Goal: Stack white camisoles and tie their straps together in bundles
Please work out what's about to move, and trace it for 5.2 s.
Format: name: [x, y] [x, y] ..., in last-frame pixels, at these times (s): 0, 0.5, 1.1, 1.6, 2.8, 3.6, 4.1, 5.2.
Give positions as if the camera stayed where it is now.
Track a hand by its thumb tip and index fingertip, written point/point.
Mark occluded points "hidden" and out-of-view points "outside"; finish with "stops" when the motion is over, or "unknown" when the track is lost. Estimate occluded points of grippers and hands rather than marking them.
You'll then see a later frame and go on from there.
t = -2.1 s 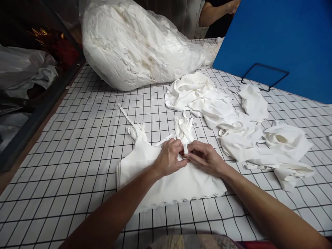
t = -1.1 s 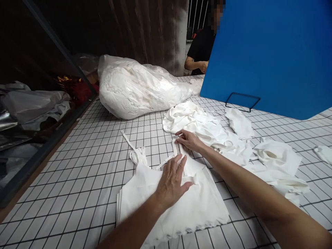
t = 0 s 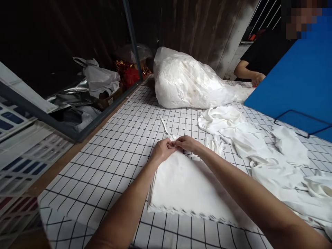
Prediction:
white camisole: [192, 185] [189, 183] [190, 185] [194, 184] [200, 187] [202, 187] [204, 189] [201, 193]
left hand: [179, 149]/[173, 149] [176, 147]/[173, 149] [176, 147]/[172, 151] [176, 147]/[173, 151] [172, 201]/[172, 180] [191, 165]/[187, 152] [191, 165]/[187, 152] [190, 164]/[187, 147]
right hand: [172, 144]/[178, 147] [170, 142]/[175, 142] [166, 128]/[169, 131] [171, 130]/[174, 133] [247, 232]/[234, 205] [177, 125]/[177, 125] [205, 164]/[208, 171] [184, 182]/[192, 185]

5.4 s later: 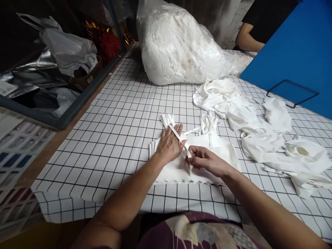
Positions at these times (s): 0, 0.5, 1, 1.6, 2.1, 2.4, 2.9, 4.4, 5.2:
white camisole: [196, 163] [193, 162] [197, 159] [192, 161] [193, 155] [192, 157] [190, 159] [193, 162] [193, 163]
left hand: [185, 140]/[182, 124] [184, 142]/[183, 131] [169, 130]/[171, 119] [172, 126]/[174, 125] [170, 126]/[173, 126] [171, 126]/[173, 127] [167, 130]/[164, 129] [179, 149]/[177, 148] [179, 148]/[176, 149]
right hand: [187, 159]/[192, 159] [200, 153]/[198, 162] [206, 137]/[208, 142] [170, 135]/[180, 137] [205, 179]/[199, 183] [209, 179]/[200, 180] [180, 131]/[180, 134] [185, 143]/[191, 140] [185, 144]/[187, 143]

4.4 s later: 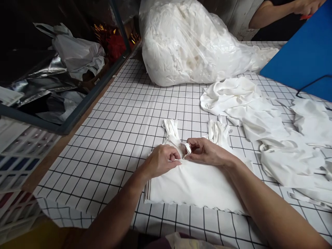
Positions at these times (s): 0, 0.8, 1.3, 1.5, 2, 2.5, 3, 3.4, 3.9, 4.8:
white camisole: [197, 181] [195, 183] [194, 187] [198, 196] [201, 184] [220, 214] stops
white camisole: [290, 161] [290, 161] [290, 161] [290, 161] [290, 161] [290, 161] [300, 171] outside [315, 226] outside
left hand: [181, 164]/[178, 163] [181, 162]/[177, 163] [180, 163]/[173, 162] [182, 163]/[176, 163] [172, 171]/[175, 156] [159, 182]/[163, 163] [176, 183]/[180, 167] outside [321, 218]/[314, 207] outside
right hand: [188, 158]/[195, 155] [188, 159]/[190, 158] [181, 156]/[181, 149] [183, 150]/[176, 135] [169, 120]/[167, 116] [211, 185]/[206, 161] [307, 174]/[300, 170] unknown

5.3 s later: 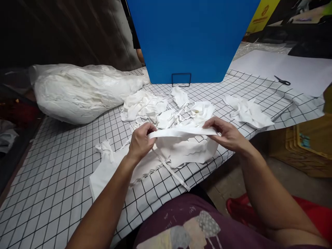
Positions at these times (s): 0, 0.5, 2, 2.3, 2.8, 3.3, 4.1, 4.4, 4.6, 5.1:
white camisole: [184, 144] [186, 158] [184, 148] [184, 153] [163, 136] [146, 175] [156, 180] [156, 179] [150, 183] [144, 180]
left hand: [159, 138]/[159, 136] [173, 159]/[174, 158] [178, 160]/[176, 161] [163, 147]/[159, 150] [109, 146]/[104, 149] [89, 213]/[97, 209] [118, 182]/[118, 177] [114, 183]/[112, 182] [99, 193]/[98, 191] [92, 196]/[89, 195]
right hand: [207, 136]/[204, 130] [205, 166]/[200, 161] [200, 154]/[204, 152] [211, 136]/[213, 133] [191, 108]/[194, 102] [177, 149]/[175, 147] [169, 156]/[166, 150] [170, 156]/[168, 152] [171, 156]/[170, 153] [163, 149]/[169, 144]

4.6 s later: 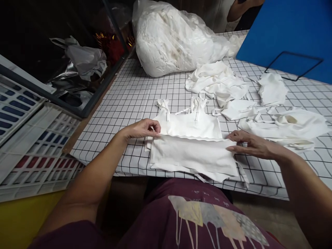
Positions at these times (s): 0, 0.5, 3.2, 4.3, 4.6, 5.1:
white camisole: [193, 156] [194, 152] [176, 74] [182, 133] [182, 131] [181, 130]
left hand: [160, 137]/[157, 134] [156, 135]/[152, 133] [135, 67]/[134, 69] [144, 148]/[150, 147] [146, 145]/[152, 143] [165, 142]/[165, 128]
right hand: [231, 148]/[225, 144] [241, 137]/[244, 136] unknown

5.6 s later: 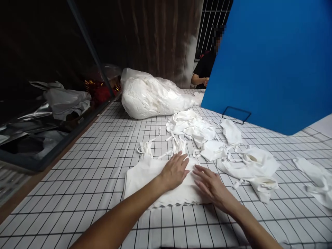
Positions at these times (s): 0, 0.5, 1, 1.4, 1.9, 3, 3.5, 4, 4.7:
right hand: [196, 180]/[191, 170] [174, 133]/[169, 130] [173, 123]/[174, 126] [176, 142]/[179, 141] [176, 136]/[178, 137] [185, 145]/[180, 143] [182, 145]/[178, 143] [180, 152]/[182, 153] [181, 157]/[183, 157]

